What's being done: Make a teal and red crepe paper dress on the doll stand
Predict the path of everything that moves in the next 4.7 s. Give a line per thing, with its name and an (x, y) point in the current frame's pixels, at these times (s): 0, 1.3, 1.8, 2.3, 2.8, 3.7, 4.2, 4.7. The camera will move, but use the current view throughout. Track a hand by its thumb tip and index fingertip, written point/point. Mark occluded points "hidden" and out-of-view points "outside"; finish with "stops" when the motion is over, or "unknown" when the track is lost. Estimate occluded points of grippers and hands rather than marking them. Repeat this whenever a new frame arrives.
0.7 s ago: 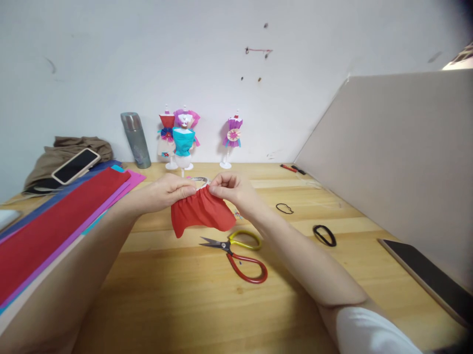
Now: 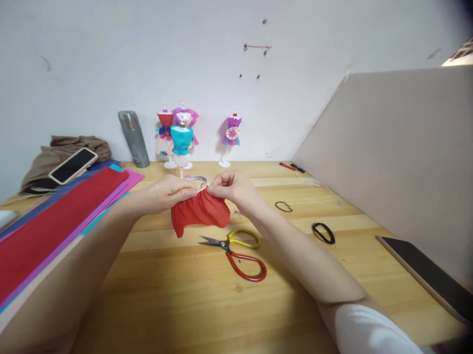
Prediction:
red crepe paper skirt: (200, 211) (193, 197) (193, 201) (183, 231) (192, 221) (187, 209) (195, 203) (196, 200)
white tape roll: (199, 182) hidden hidden (203, 206) (193, 190) (205, 193) (206, 183) (205, 183)
left hand: (199, 192)/(186, 203) (187, 165)/(191, 177) (187, 169)/(193, 183) (194, 191)/(181, 208) (188, 174)/(190, 183) (194, 187)/(184, 191) (190, 180)/(189, 171) (190, 182)/(180, 181)
right hand: (204, 189)/(212, 192) (215, 164)/(209, 186) (216, 167)/(218, 185) (201, 204)/(211, 217) (219, 194)/(214, 206) (223, 193)/(218, 202) (223, 186)/(219, 196) (220, 185)/(219, 195)

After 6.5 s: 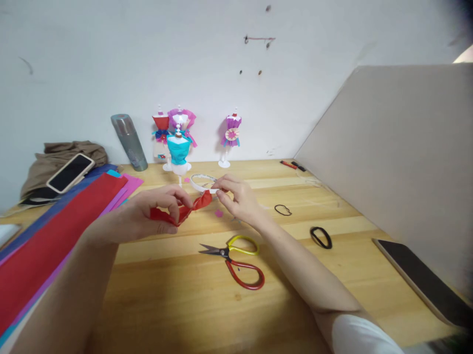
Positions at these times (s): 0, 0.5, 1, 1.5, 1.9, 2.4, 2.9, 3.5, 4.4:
red crepe paper skirt: (186, 207) (184, 202) (184, 187) (182, 178) (181, 179) (180, 180) (180, 175) stops
white tape roll: (204, 183) (209, 186) (211, 172) (213, 163) (211, 164) (210, 163) (206, 160) (200, 155) hidden
left hand: (180, 225)/(172, 228) (172, 199)/(161, 197) (170, 171)/(161, 170) (167, 164)/(159, 164) (167, 163)/(160, 163) (166, 163)/(160, 162) (168, 161)/(162, 160) (171, 158)/(166, 155) (178, 157)/(173, 155)
right hand: (217, 190)/(212, 194) (221, 190)/(217, 196) (204, 175)/(219, 182) (196, 166)/(214, 171) (197, 166)/(213, 171) (194, 164)/(212, 172) (194, 160)/(209, 168) (188, 157)/(205, 164) (187, 157)/(204, 164)

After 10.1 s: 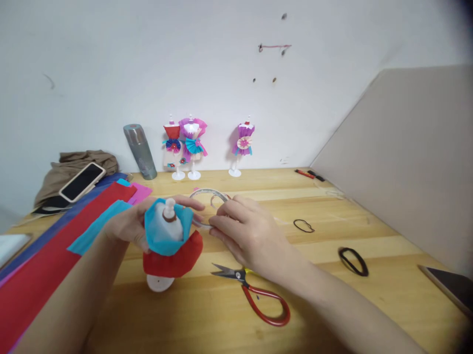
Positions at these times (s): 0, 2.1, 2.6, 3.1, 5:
red crepe paper skirt: hidden hidden hidden (196, 274) (176, 269)
doll stand with teal bodice: hidden hidden hidden (177, 250) (158, 238)
white tape roll: (209, 206) hidden hidden (216, 228) (210, 245)
red and yellow handled scissors: (252, 287) (252, 279) (250, 275) (249, 277) (245, 302)
right hand: (213, 224)/(212, 230) (234, 307)/(240, 283) (233, 296)/(250, 283) (236, 301)/(248, 284) (224, 249)/(208, 246)

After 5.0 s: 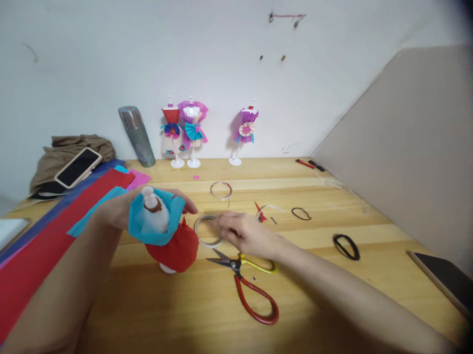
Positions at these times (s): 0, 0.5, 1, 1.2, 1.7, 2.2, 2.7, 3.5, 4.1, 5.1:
red crepe paper skirt: (176, 251) (174, 246) (188, 232) (186, 231) (187, 230) (183, 232) (183, 229) (183, 228) (184, 231) (180, 235)
doll stand with teal bodice: (157, 221) (161, 215) (176, 198) (180, 195) (186, 193) (185, 194) (184, 191) (181, 189) (180, 190) (180, 197)
white tape roll: (209, 230) (209, 244) stops
left hand: (157, 205)/(181, 220) (161, 215)/(173, 210) (171, 220)/(177, 203) (173, 218)/(182, 204) (178, 214)/(190, 202) (177, 215)/(187, 204) (175, 210)/(187, 198) (171, 209)/(181, 198) (170, 213)/(181, 198) (169, 217)/(181, 199)
right hand: (223, 233)/(208, 231) (187, 229)/(187, 214) (191, 225)/(195, 219) (194, 215)/(197, 208) (198, 220)/(200, 226) (197, 224)/(198, 234) (197, 224)/(200, 232) (199, 218)/(200, 219) (197, 216)/(204, 216) (188, 223)/(193, 220)

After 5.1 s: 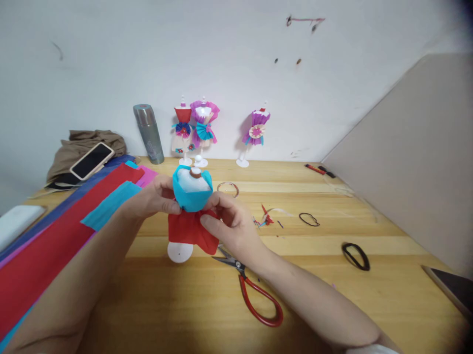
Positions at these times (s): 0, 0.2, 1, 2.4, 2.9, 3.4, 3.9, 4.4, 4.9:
red crepe paper skirt: (191, 229) (191, 229) (193, 233) (195, 236) (193, 234) (188, 232) (184, 231) (185, 230) (183, 235)
right hand: (200, 218)/(205, 215) (199, 219)/(204, 217) (199, 217)/(205, 216) (201, 219)/(204, 220) (200, 220)/(203, 217) (200, 227)/(190, 215) (196, 236)/(184, 213) (199, 231)/(186, 212) (199, 230)/(186, 212)

